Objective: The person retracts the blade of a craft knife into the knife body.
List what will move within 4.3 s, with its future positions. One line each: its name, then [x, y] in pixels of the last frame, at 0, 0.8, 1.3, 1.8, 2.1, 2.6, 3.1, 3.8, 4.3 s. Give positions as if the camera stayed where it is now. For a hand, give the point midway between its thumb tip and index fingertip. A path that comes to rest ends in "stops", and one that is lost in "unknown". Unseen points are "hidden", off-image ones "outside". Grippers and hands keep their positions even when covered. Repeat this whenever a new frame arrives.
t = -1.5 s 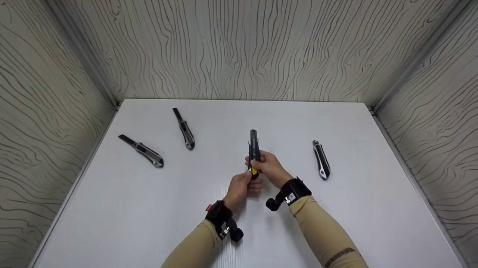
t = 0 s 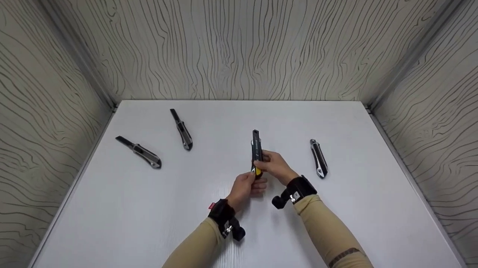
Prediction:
black and yellow craft knife: [257, 154] [285, 157] [294, 158] [299, 160] stops
left hand: [264, 179] [292, 185] [294, 187] [282, 182] [280, 182] [276, 182] [270, 181] [236, 167] [197, 157]
right hand: [259, 166] [288, 168] [297, 168] [305, 168] [304, 168] [307, 168] [310, 170] [277, 161] [236, 167]

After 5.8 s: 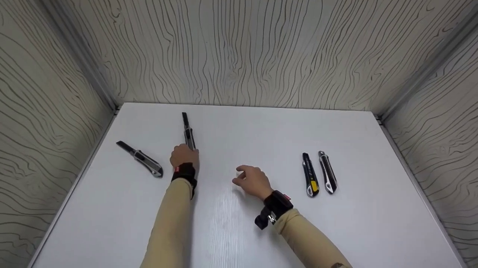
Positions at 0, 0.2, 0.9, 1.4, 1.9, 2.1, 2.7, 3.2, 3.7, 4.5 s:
silver craft knife: [188, 136] [190, 135] [205, 138] [234, 148] [258, 158] [264, 161] [268, 163] [268, 166] [267, 166] [265, 168]
left hand: [199, 158] [200, 159] [212, 165] [236, 177] [257, 188] [262, 191] [266, 194] [268, 194] [270, 200] [269, 201]
right hand: [240, 181] [242, 182] [252, 182] [261, 178] [268, 168] [269, 169] [270, 169] [271, 170] [270, 169] [266, 168]

